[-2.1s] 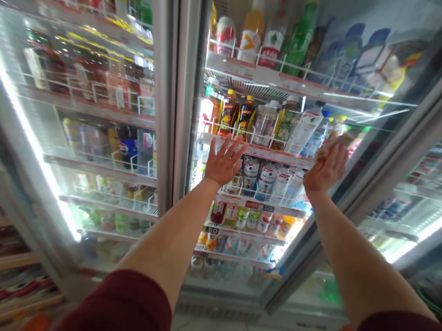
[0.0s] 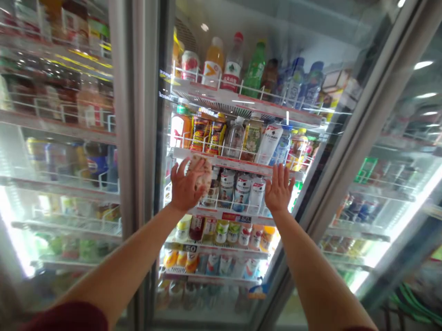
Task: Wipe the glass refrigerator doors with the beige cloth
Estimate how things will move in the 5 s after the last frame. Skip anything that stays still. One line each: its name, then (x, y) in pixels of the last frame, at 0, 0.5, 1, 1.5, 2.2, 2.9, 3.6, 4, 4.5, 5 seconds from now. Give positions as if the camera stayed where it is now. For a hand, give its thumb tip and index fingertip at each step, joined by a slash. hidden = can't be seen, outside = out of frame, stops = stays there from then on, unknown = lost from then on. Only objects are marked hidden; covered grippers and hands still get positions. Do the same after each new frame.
beige cloth: (199, 171) (203, 154) (214, 170) (219, 184) (205, 147) (219, 180) (209, 158) (205, 158) (198, 163) (199, 183)
left hand: (206, 184)/(206, 174) (217, 174)/(217, 156) (224, 187)/(228, 172) (225, 197)/(232, 182) (217, 167)/(219, 150) (222, 194)/(232, 181) (218, 179)/(224, 163) (213, 181)/(218, 166) (211, 184)/(213, 167) (207, 198)/(212, 183)

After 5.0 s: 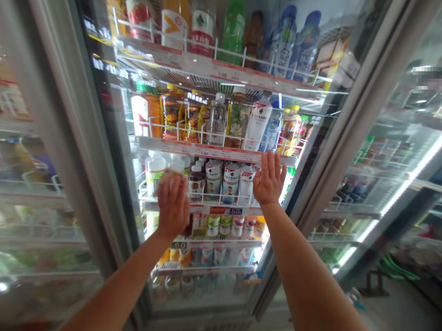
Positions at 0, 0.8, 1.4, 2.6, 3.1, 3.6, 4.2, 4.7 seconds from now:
beige cloth: (171, 179) (169, 155) (197, 189) (179, 145) (199, 164) (209, 173) (203, 154) (180, 141)
left hand: (186, 195)/(187, 179) (188, 180)/(190, 162) (196, 201)/(206, 187) (193, 172)/(198, 151) (206, 182)/(213, 165) (204, 184)/(219, 169) (199, 175)/(215, 161) (189, 168)/(198, 149)

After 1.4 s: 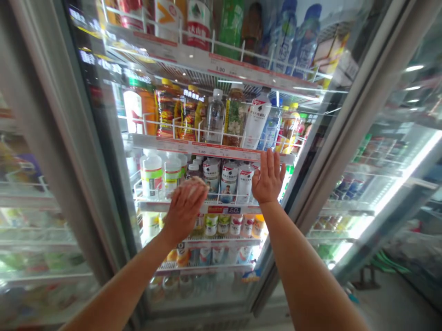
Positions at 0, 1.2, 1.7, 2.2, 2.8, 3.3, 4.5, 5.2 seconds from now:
beige cloth: (194, 188) (175, 142) (196, 163) (207, 171) (201, 152) (176, 138) (204, 167) (240, 142)
left hand: (193, 200)/(204, 186) (190, 171)/(195, 149) (204, 181)/(210, 163) (201, 183)/(217, 167) (196, 173)/(213, 159) (186, 167)/(195, 146) (191, 176)/(211, 166) (252, 178)/(254, 149)

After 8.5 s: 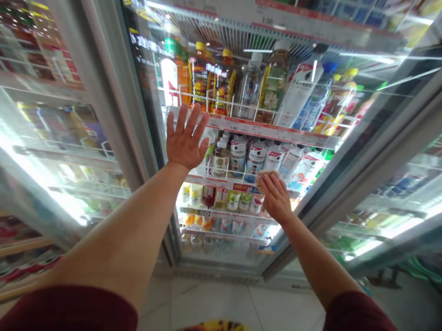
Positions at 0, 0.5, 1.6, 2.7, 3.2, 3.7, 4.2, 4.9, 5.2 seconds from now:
beige cloth: (267, 178) (275, 183) (280, 141) (280, 118) (293, 124) (286, 128) (291, 98) (309, 103) (315, 103)
left hand: (209, 140)/(208, 114) (208, 140)/(207, 115) (209, 141)/(207, 116) (209, 141)/(208, 117) (208, 141)/(207, 116) (208, 141)/(208, 115) (210, 140)/(205, 113) (211, 141)/(199, 109) (209, 140)/(197, 108)
right hand: (272, 189)/(266, 176) (279, 191)/(273, 179) (275, 161)/(277, 141) (275, 141)/(273, 115) (286, 146)/(290, 121) (280, 149)/(281, 126) (281, 125)/(275, 98) (298, 132)/(296, 105) (298, 134)/(296, 107)

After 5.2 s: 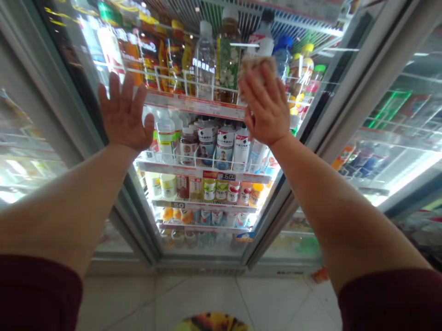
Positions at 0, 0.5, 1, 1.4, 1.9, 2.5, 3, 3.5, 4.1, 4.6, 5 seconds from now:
beige cloth: (256, 71) (232, 99) (240, 92) (241, 91) (235, 97) (243, 40) (237, 61) (251, 43) (223, 71) (237, 37) (225, 49)
left hand: (158, 120)/(143, 86) (156, 117)/(143, 86) (154, 116)/(146, 95) (156, 117)/(147, 96) (154, 116)/(146, 92) (157, 119)/(154, 97) (155, 117)/(154, 94) (157, 119)/(153, 93) (153, 116)/(154, 94) (154, 117)/(155, 95) (153, 116)/(152, 90)
right hand: (247, 108)/(240, 77) (236, 128)/(222, 104) (240, 120)/(228, 95) (238, 125)/(225, 101) (236, 128)/(221, 106) (241, 82)/(225, 49) (229, 123)/(219, 78) (235, 89)/(229, 51) (227, 104)/(210, 75) (225, 89)/(211, 47) (221, 93)/(208, 57)

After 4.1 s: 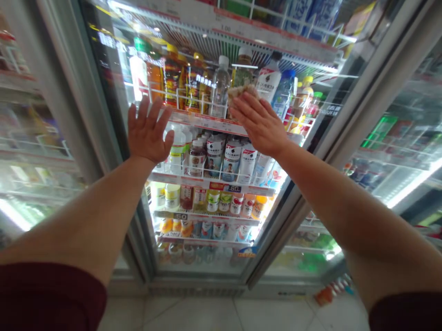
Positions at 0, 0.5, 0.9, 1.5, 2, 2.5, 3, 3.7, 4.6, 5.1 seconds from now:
beige cloth: (242, 98) (257, 75) (246, 82) (229, 80) (235, 80) (243, 90) (271, 70) (214, 76) (200, 105) (188, 107)
left hand: (177, 133)/(178, 113) (178, 133)/(178, 114) (176, 133)/(177, 110) (177, 133)/(177, 113) (174, 133)/(173, 116) (174, 132)/(172, 109) (173, 134)/(171, 122) (174, 135)/(170, 108) (205, 128)/(207, 116) (191, 135)/(198, 123)
right hand: (244, 125)/(231, 101) (243, 113)/(234, 80) (239, 116)/(230, 87) (225, 111)/(212, 82) (235, 111)/(219, 92) (241, 119)/(226, 100) (254, 108)/(252, 80) (204, 115)/(192, 88) (278, 134)/(287, 108) (280, 135)/(288, 110)

